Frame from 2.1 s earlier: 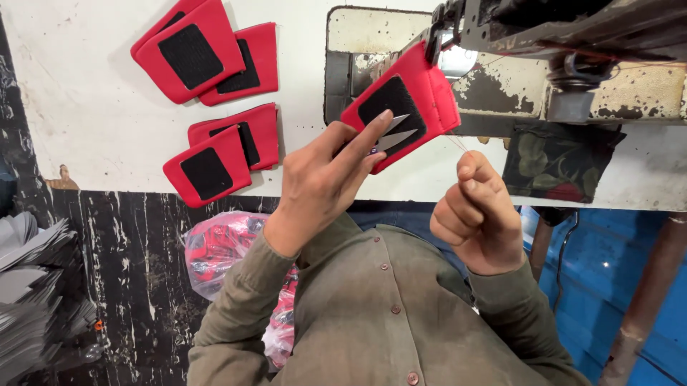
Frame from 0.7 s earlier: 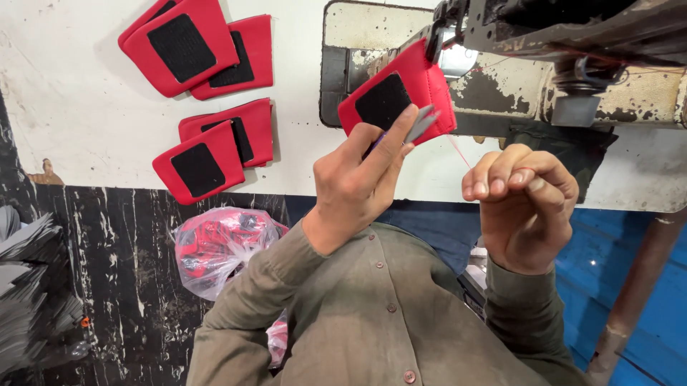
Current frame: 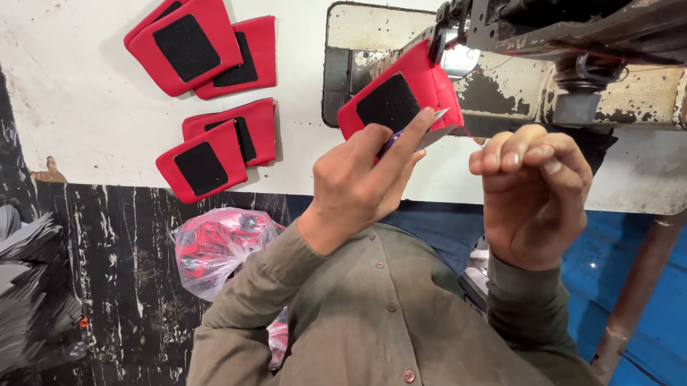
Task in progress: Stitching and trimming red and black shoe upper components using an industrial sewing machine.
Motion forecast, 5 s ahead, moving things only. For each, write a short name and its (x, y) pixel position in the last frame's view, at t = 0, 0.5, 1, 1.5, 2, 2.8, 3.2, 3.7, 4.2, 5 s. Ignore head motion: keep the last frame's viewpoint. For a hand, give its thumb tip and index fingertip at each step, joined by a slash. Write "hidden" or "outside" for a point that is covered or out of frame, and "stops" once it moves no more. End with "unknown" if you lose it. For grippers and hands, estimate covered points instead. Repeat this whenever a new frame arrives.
red shoe upper piece with black patch: (399, 99) (401, 95) (388, 82) (406, 82) (405, 75) (387, 79) (383, 88) (372, 77) (372, 73) (377, 40)
purple-handled thread snips: (408, 131) (429, 118) (400, 128) (365, 117) (368, 120) (364, 119) (458, 194) (500, 165) (544, 135) (538, 139)
loose red thread: (472, 137) (470, 134) hidden hidden hidden hidden (448, 149) stops
left hand: (418, 149)/(427, 112) (417, 137)/(429, 103) (408, 138)/(392, 102) (381, 118)/(383, 119) (382, 109)/(381, 96) (375, 127)/(366, 100) (463, 201)/(471, 164) (396, 109)/(369, 69) (403, 108)/(397, 82) (411, 81)/(405, 52)
right hand: (559, 161)/(528, 170) (564, 166)/(535, 182) (443, 127)/(437, 105) (403, 113)/(415, 90) (409, 103)/(414, 88) (447, 155)/(450, 145) (462, 201)/(435, 183) (500, 139)/(515, 118) (455, 117)/(474, 80) (539, 139)/(539, 134)

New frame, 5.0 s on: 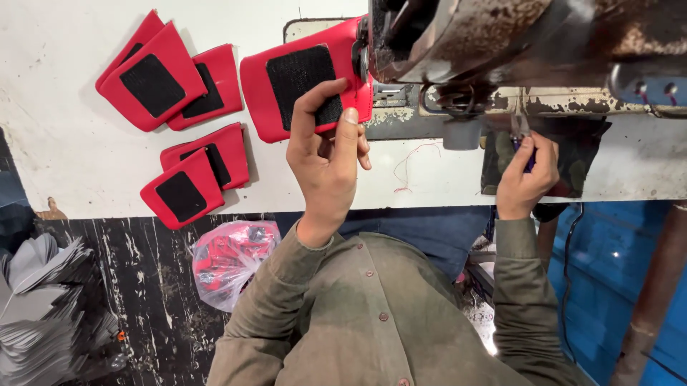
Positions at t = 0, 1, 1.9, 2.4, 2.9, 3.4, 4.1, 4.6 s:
red shoe upper piece with black patch: (306, 81) (312, 51) (339, 54) (398, 131) (414, 117) (396, 107) (373, 47) (366, 8)
purple-handled thread snips: (523, 139) hidden hidden (296, 120) (325, 160) (317, 145) (315, 94) (319, 87)
left hand: (352, 113)/(341, 85) (358, 83)/(348, 59) (388, 182)/(397, 166) (349, 99)/(341, 83) (358, 143)/(358, 110) (353, 127)/(354, 98) (356, 86)/(358, 53) (361, 69)/(352, 43)
right hand: (525, 139)/(525, 134) (428, 229)/(410, 205) (447, 217)/(390, 192) (415, 153)/(436, 112) (440, 131)/(456, 106) (437, 110)/(458, 95) (453, 75)/(449, 49) (427, 83)/(429, 54)

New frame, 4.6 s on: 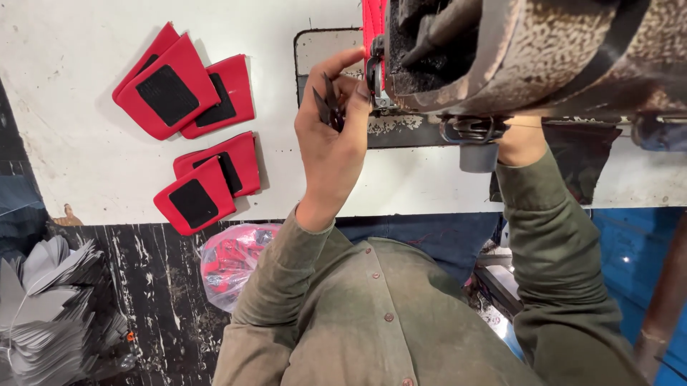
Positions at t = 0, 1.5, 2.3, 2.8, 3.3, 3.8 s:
red shoe upper piece with black patch: (374, 27) (338, 29) (318, 130) (320, 139) (323, 139) (326, 118)
purple-handled thread snips: (328, 107) (320, 88) (323, 183) (337, 191) (339, 189) (352, 172)
left hand: (369, 86)/(360, 61) (360, 75)/(358, 56) (356, 157)/(350, 135) (365, 164)/(360, 135) (359, 167)/(351, 131) (369, 142)/(357, 102)
right hand: (434, 98)/(435, 70) (400, 139)/(388, 99) (411, 139)/(395, 94) (416, 141)/(391, 93) (416, 143)/(390, 96) (422, 139)/(402, 101)

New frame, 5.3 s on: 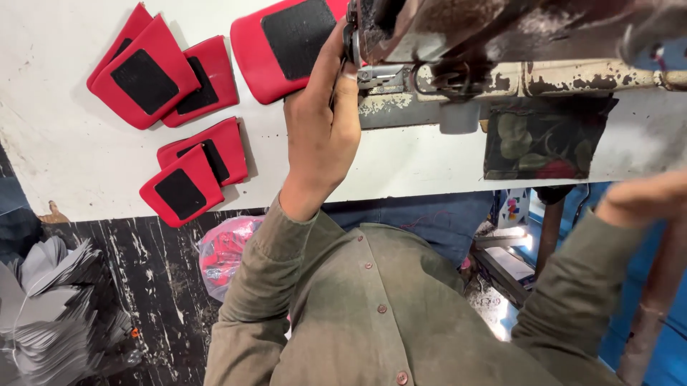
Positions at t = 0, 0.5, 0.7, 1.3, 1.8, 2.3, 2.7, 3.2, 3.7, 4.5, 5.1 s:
red shoe upper piece with black patch: (292, 43) (294, 43) (260, 21) (261, 25) (261, 25) (261, 25) (261, 25) (261, 25) (261, 25) hidden hidden
purple-handled thread snips: hidden hidden hidden hidden (180, 81) (190, 120) (234, 142) (284, 167) (297, 125) (299, 94) (302, 77)
pair of red shoe upper pieces with black patches: (143, 75) (143, 75) (143, 75) (131, 79) (217, 104) (263, 127) (208, 121) (194, 129) stops
red shoe upper piece with black patch: (209, 79) (209, 79) (209, 79) (209, 79) (271, 116) (343, 138) (394, 159) (272, 110) (289, 62) (278, 34) (279, 31)
pair of red shoe upper pieces with black patches: (192, 176) (192, 176) (192, 176) (192, 176) (208, 183) (339, 156) (348, 147) stops
left hand: (346, 74)/(339, 25) (346, 76)/(341, 30) (312, 43)/(311, 18) (146, 67)/(85, 53) (208, 101)/(181, 74) (220, 140)/(204, 118) (202, 135)/(168, 95) (312, 138)/(292, 114) (327, 90)/(318, 62) (318, 60)/(321, 37) (315, 52)/(317, 26)
right hand: (629, 152)/(643, 133) (660, 158)/(668, 145) unknown

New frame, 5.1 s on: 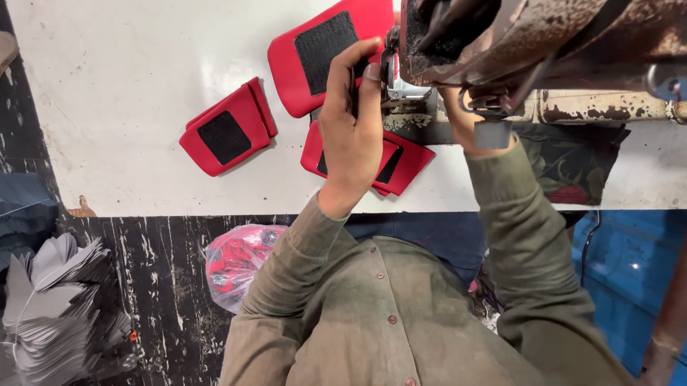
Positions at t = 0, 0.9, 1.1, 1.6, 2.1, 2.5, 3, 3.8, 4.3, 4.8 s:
purple-handled thread snips: (354, 94) (342, 34) (346, 28) (320, 8) (306, 104) (306, 110) (308, 93) (312, 111) (350, 172) (350, 148)
red shoe upper piece with black patch: (327, 54) (363, 79) (363, 79) (351, 67) (355, 132) (358, 131) (356, 119) (364, 124) (430, 121) (411, 113)
left hand: (369, 74)/(372, 52) (358, 38)/(346, 34) (369, 36)/(349, 19) (357, 7)/outside (342, 97)/(316, 48) (340, 96)/(315, 51) (343, 81)/(315, 39) (341, 86)/(321, 68) (381, 162)/(375, 129) (379, 133)/(373, 102)
right hand: (450, 54)/(459, 23) (434, 61)/(428, 47) (431, 41)/(421, 29) (439, 79)/(422, 74) (404, 159)/(385, 159) (397, 160)/(382, 154) (397, 151)/(387, 145) (403, 159)/(401, 140) (459, 136)/(466, 123) (445, 118)/(450, 115)

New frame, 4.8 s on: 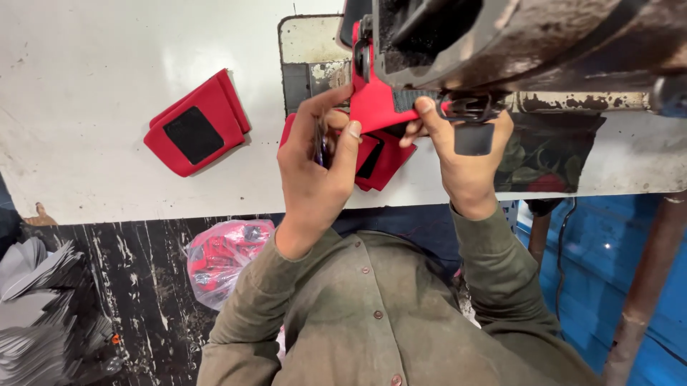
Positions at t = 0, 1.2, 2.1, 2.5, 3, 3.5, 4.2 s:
purple-handled thread snips: (323, 144) (326, 66) (314, 70) (315, 76) (294, 156) (321, 186) (327, 179)
red shoe upper piece with black patch: (389, 101) (365, 9) (323, 4) (316, 9) (298, 96) (310, 127) (313, 121)
left hand: (353, 125)/(345, 92) (351, 51)/(345, 18) (353, 52)/(352, 40) (353, 52)/(349, 39) (329, 134)/(324, 111) (354, 159)/(349, 134) (358, 150)/(351, 127)
right hand: (426, 105)/(431, 101) (464, 72)/(460, 52) (405, 117)/(382, 75) (405, 119)/(380, 72) (409, 122)/(385, 76) (409, 130)/(382, 78) (413, 128)/(385, 77)

